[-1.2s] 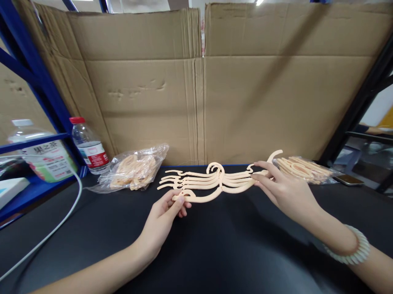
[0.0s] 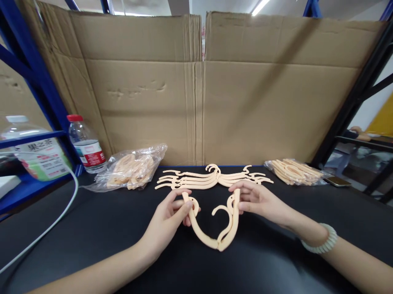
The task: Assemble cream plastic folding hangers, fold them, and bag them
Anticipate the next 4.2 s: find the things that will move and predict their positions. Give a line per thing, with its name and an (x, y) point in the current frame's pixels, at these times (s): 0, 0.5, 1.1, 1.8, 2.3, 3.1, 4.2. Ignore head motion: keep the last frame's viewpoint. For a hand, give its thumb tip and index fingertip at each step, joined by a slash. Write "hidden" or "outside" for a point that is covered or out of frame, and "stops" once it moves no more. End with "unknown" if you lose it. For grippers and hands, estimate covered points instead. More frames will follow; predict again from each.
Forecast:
cream plastic folding hanger: (219, 237) (211, 234) (213, 220) (212, 217) (213, 221) stops
left hand: (197, 199)/(193, 194) (201, 203)/(199, 200) (206, 219)/(200, 186) (205, 212)/(205, 199) (206, 214)/(206, 201) (205, 236)/(217, 213) (212, 250)/(216, 223)
right hand: (236, 207)/(231, 192) (226, 229)/(211, 222) (229, 226)/(214, 211) (228, 234)/(212, 211) (227, 248)/(210, 216) (225, 238)/(210, 209) (225, 245)/(209, 212)

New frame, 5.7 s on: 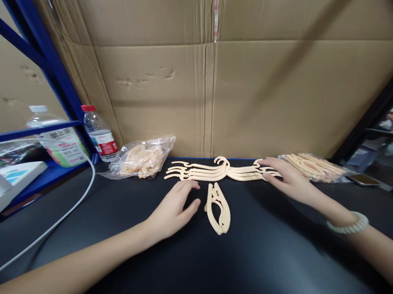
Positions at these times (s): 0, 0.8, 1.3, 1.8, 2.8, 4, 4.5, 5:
cream plastic folding hanger: (226, 174) (226, 174) (229, 175) (229, 165) (225, 170) stops
left hand: (198, 200)/(201, 191) (196, 201)/(201, 192) (198, 202)/(203, 194) (197, 202)/(203, 193) (196, 190)/(194, 170) (195, 185)/(196, 187) stops
right hand: (263, 175)/(256, 165) (257, 181)/(252, 179) (255, 181)/(256, 183) (258, 176)/(259, 177) (257, 180)/(258, 182) (264, 173)/(257, 174) (263, 177)/(252, 164) (261, 180)/(250, 168)

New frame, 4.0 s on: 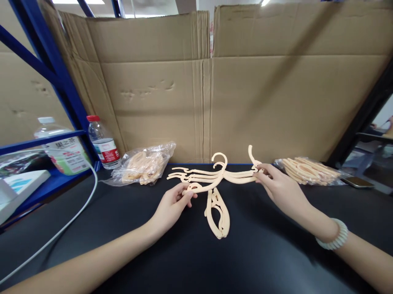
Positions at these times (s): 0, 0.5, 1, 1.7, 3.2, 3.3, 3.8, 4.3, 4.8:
cream plastic folding hanger: (222, 176) (222, 173) (223, 173) (226, 179) (229, 223) (228, 221) (227, 218) (227, 222) (227, 223)
left hand: (195, 191)/(196, 193) (196, 191)/(196, 191) (196, 190)/(197, 191) (200, 190)/(197, 192) (215, 210)/(214, 204) (216, 213)/(215, 202) (220, 217)/(214, 214) (221, 217)/(211, 214) (222, 218)/(215, 214)
right hand: (261, 178)/(255, 179) (260, 181)/(249, 169) (258, 184)/(247, 173) (262, 180)/(254, 169) (242, 222)/(224, 207) (242, 222)/(224, 203) (249, 245)/(223, 200) (246, 251)/(225, 196) (246, 256)/(221, 206)

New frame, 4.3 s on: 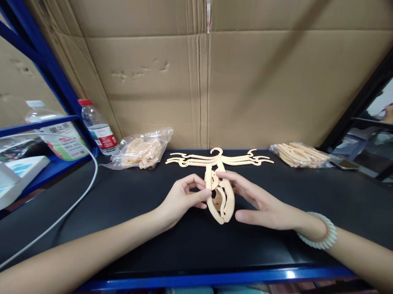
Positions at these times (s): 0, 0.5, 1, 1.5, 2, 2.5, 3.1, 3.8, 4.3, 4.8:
cream plastic folding hanger: (219, 200) (219, 200) (216, 191) (208, 188) stops
cream plastic folding hanger: (220, 196) (220, 198) (239, 188) (230, 195) (229, 195) (227, 188) stops
left hand: (215, 193)/(206, 191) (216, 193)/(210, 191) (216, 208)/(222, 199) (212, 207)/(222, 202) (211, 207)/(221, 202) (211, 207)/(220, 201) (188, 175)/(195, 176) (188, 179)/(197, 184) (189, 179)/(198, 186) (189, 176)/(194, 178)
right hand: (235, 217)/(218, 174) (235, 220)/(215, 182) (233, 186)/(226, 176) (229, 216)/(219, 179) (232, 217)/(218, 189) (229, 211)/(215, 189) (259, 160)/(251, 159) (251, 166)/(245, 163) (249, 166)/(249, 169) (255, 159)/(257, 162)

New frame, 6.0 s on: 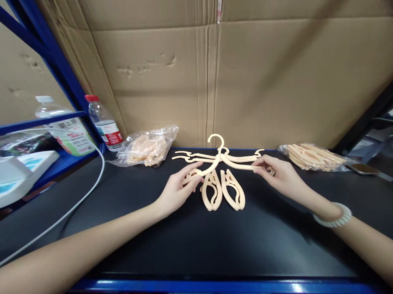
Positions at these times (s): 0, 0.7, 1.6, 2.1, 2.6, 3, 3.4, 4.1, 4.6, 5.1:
cream plastic folding hanger: (220, 157) (222, 158) (222, 157) (224, 181) (228, 203) (226, 199) (227, 199) (226, 198) (253, 175) (253, 188)
left hand: (201, 177)/(202, 164) (201, 174)/(202, 167) (202, 173)/(203, 166) (202, 172)/(195, 165) (217, 184)/(212, 183) (217, 187)/(211, 181) (220, 190)/(217, 184) (220, 190)/(214, 185) (222, 208)/(228, 188) (226, 240)/(235, 202)
right hand: (254, 168)/(255, 170) (259, 165)/(258, 169) (255, 171)/(252, 153) (260, 167)/(252, 162) (246, 188)/(243, 190) (245, 202)/(224, 191) (245, 215)/(222, 193) (246, 214)/(224, 205) (253, 173)/(244, 177) (258, 213)/(244, 183)

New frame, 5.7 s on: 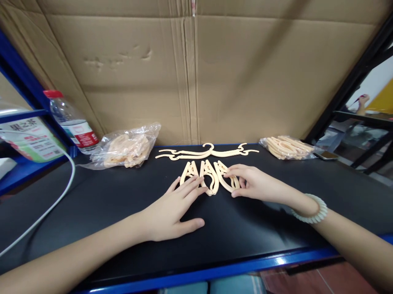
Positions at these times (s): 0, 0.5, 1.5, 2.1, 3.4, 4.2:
cream plastic folding hanger: (211, 154) (211, 154) (210, 154) (227, 125) (201, 152) (199, 153)
left hand: (202, 221)/(210, 191) (199, 205)/(206, 183) (189, 179)/(192, 175) (181, 169)/(180, 164) (180, 170)/(180, 159) (178, 168)/(179, 161)
right hand: (231, 194)/(223, 178) (229, 186)/(224, 171) (239, 158)/(239, 160) (251, 145)/(250, 144) (239, 164)/(234, 161) (240, 163)/(233, 163)

